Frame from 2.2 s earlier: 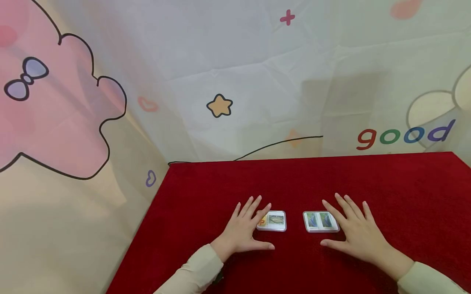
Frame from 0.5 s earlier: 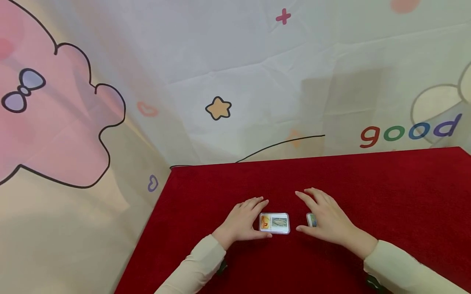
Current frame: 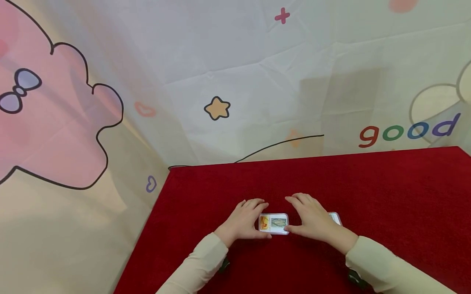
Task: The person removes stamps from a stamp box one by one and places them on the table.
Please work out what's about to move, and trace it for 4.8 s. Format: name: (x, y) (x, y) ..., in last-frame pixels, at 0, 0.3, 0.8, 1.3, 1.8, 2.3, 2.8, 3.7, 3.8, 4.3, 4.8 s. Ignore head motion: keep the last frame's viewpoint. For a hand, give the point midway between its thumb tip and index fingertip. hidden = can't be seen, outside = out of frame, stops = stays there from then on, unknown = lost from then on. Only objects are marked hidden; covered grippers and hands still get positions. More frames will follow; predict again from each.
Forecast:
clear plastic box lid: (274, 224) (274, 224) (274, 224) (274, 224) (275, 224) (274, 224) (275, 224) (276, 229) (277, 232) (277, 246) (277, 253)
left hand: (269, 214) (268, 216) (269, 218) (269, 219) (269, 220) (269, 219) (270, 219) (271, 224) (271, 226) (270, 240) (270, 248)
right hand: (284, 209) (279, 212) (279, 215) (280, 219) (281, 220) (281, 220) (281, 219) (284, 226) (284, 228) (286, 243) (286, 250)

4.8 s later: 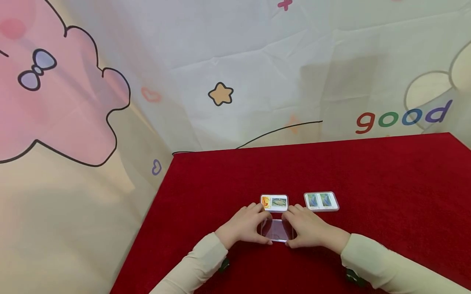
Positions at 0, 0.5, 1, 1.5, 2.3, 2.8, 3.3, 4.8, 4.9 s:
left hand: (270, 226) (270, 226) (270, 225) (268, 215) (266, 202) stops
right hand: (285, 227) (284, 227) (284, 227) (283, 213) (279, 200) stops

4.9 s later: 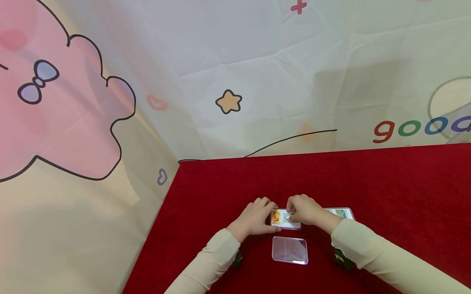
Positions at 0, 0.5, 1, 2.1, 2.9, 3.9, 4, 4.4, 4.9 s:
grey-green stamp: (291, 217) (291, 217) (290, 216) (291, 216) (288, 207) (283, 195) stops
right hand: (288, 213) (288, 212) (287, 212) (288, 208) (289, 200) (286, 190) stops

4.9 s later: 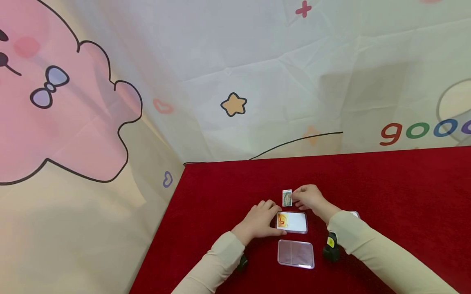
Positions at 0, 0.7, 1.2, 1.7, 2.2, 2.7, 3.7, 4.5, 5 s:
right hand: (290, 194) (292, 196) (293, 197) (293, 197) (292, 197) (293, 196) (286, 204) (284, 213) (284, 215)

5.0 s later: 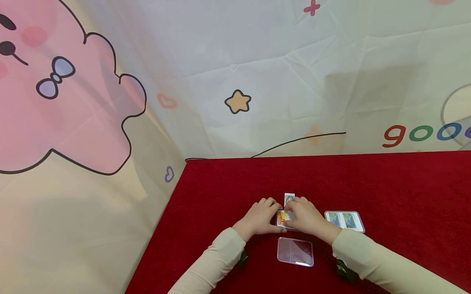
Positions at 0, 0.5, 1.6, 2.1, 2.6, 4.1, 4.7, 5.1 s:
orange-yellow stamp: (283, 218) (283, 217) (283, 217) (283, 217) (283, 216) (285, 214) (286, 213) (288, 208)
right hand: (285, 213) (285, 214) (285, 214) (284, 213) (284, 213) (289, 211) (290, 209) (291, 204)

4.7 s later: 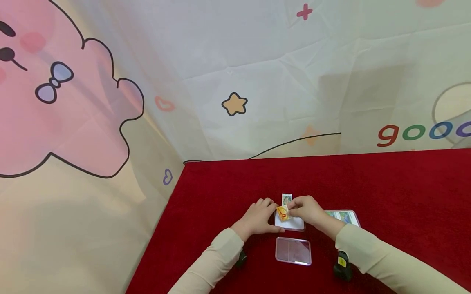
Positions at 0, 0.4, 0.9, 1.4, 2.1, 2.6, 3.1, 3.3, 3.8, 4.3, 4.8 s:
orange-yellow stamp: (284, 213) (285, 208) (290, 204) (294, 201) (296, 200) (299, 200) (301, 201) stops
right hand: (287, 209) (288, 204) (293, 200) (296, 197) (298, 196) (301, 196) (302, 198) (302, 198) (304, 196) stops

